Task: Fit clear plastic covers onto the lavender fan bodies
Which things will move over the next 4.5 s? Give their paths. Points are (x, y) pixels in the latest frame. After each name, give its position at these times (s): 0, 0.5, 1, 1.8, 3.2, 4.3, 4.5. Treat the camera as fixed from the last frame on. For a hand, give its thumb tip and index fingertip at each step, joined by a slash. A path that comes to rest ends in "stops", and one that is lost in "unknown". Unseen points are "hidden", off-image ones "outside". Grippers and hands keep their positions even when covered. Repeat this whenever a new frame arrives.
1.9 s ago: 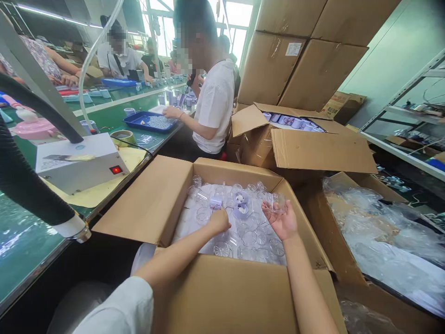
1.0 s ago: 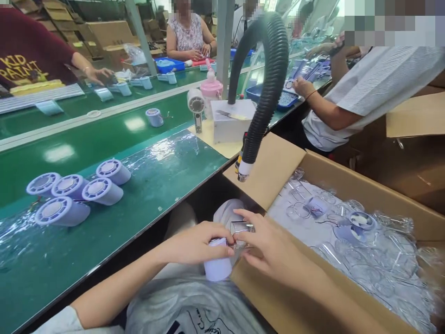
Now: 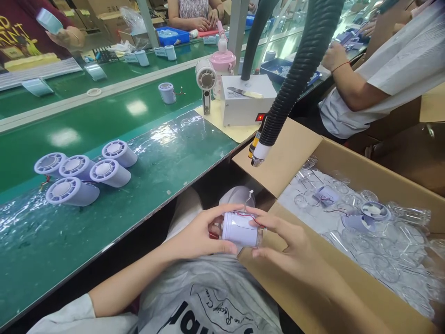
lavender fan body: (240, 229) (242, 222) (251, 181) (248, 232) (250, 179) (247, 231) (246, 236)
clear plastic cover: (247, 230) (249, 223) (256, 182) (256, 232) (254, 182) (254, 233) (254, 237)
left hand: (241, 253)/(245, 209) (238, 245)/(242, 197) (249, 192)/(252, 168) (240, 261)/(259, 212) (253, 178)/(258, 162) (239, 262)/(256, 209) (236, 266)/(259, 216)
right hand: (252, 249)/(247, 223) (251, 239)/(250, 210) (256, 196)/(259, 176) (262, 246)/(259, 218) (259, 177)/(243, 178) (258, 252)/(259, 222) (259, 252)/(256, 220)

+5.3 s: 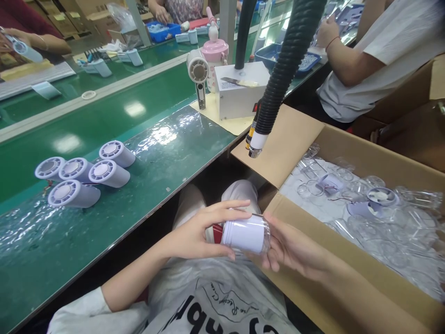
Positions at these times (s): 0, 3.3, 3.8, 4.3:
lavender fan body: (244, 233) (144, 85) stops
clear plastic cover: (250, 234) (145, 86) stops
lavender fan body: (330, 185) (241, 195) (218, 216) (227, 233)
clear plastic cover: hidden hidden (331, 203) (252, 219)
left hand: (236, 263)/(254, 216) (263, 191)/(259, 182) (220, 192)/(229, 204) (236, 210)/(240, 218)
right hand: (256, 209)/(244, 232) (305, 185)/(293, 182) (328, 192)/(333, 203) (255, 235)/(242, 213)

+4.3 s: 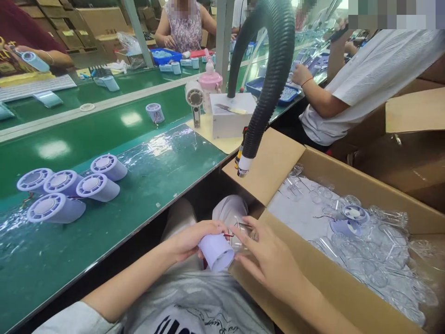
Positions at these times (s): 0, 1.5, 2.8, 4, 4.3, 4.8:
lavender fan body: (216, 251) (229, 237) (227, 233) (230, 250) (230, 247) (230, 257)
clear plastic cover: (240, 238) (237, 238) (235, 234) (237, 251) (236, 248) (237, 258)
left hand: (225, 228)/(229, 236) (224, 251)/(228, 215) (225, 260)/(238, 214) (219, 280)/(235, 231) (223, 273)/(233, 227) (218, 284)/(233, 235)
right hand: (243, 254)/(230, 232) (240, 252)/(238, 227) (241, 251)/(238, 231) (243, 225)/(233, 248) (246, 225)/(234, 257) (248, 247)/(244, 267)

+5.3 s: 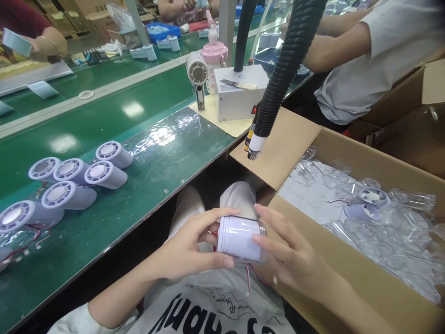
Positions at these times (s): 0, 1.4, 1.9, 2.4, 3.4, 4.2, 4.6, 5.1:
lavender fan body: (239, 238) hidden (175, 81) stops
clear plastic cover: (245, 238) hidden (176, 82) stops
lavender fan body: (106, 175) (106, 175) (102, 178) (184, 207) (229, 224) (232, 226) (233, 228) (234, 230)
right hand: (267, 241)/(249, 234) (313, 168)/(317, 167) unknown

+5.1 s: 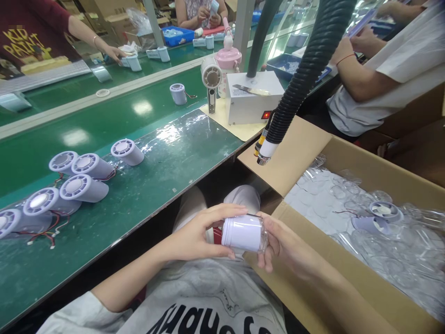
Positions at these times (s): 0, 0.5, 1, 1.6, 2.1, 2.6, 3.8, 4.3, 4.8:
lavender fan body: (242, 233) (242, 231) (245, 230) (205, 178) (123, 100) (143, 101) stops
clear plastic cover: (249, 234) (249, 232) (250, 231) (211, 178) (121, 99) (143, 102) stops
lavender fan body: (127, 152) (127, 152) (127, 152) (127, 152) (127, 152) (175, 171) (236, 221) (238, 224) (240, 226)
clear plastic cover: hidden hidden hidden hidden hidden (283, 211) (244, 221) (246, 225) (247, 227)
left hand: (237, 262)/(249, 211) (242, 257)/(248, 213) (239, 257)/(247, 207) (205, 175)/(207, 160) (132, 99)/(125, 95) (170, 154)/(180, 163) (238, 242)/(245, 206) (238, 249)/(244, 203) (237, 254)/(245, 205)
right hand: (260, 215)/(251, 231) (264, 212)/(248, 250) (258, 245)/(248, 211) (300, 179)/(286, 185) unknown

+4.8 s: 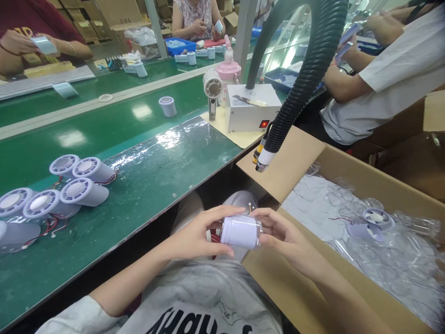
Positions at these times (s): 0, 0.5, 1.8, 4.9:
lavender fan body: (240, 231) (239, 233) (249, 197) (132, 107)
clear plastic cover: (247, 232) (247, 235) (254, 200) (133, 108)
left hand: (237, 259)/(245, 211) (234, 262)/(245, 211) (241, 214)/(252, 183) (186, 200)/(194, 208)
right hand: (256, 232)/(249, 219) (256, 215)/(250, 229) (256, 189)/(243, 203) (242, 237)/(232, 217)

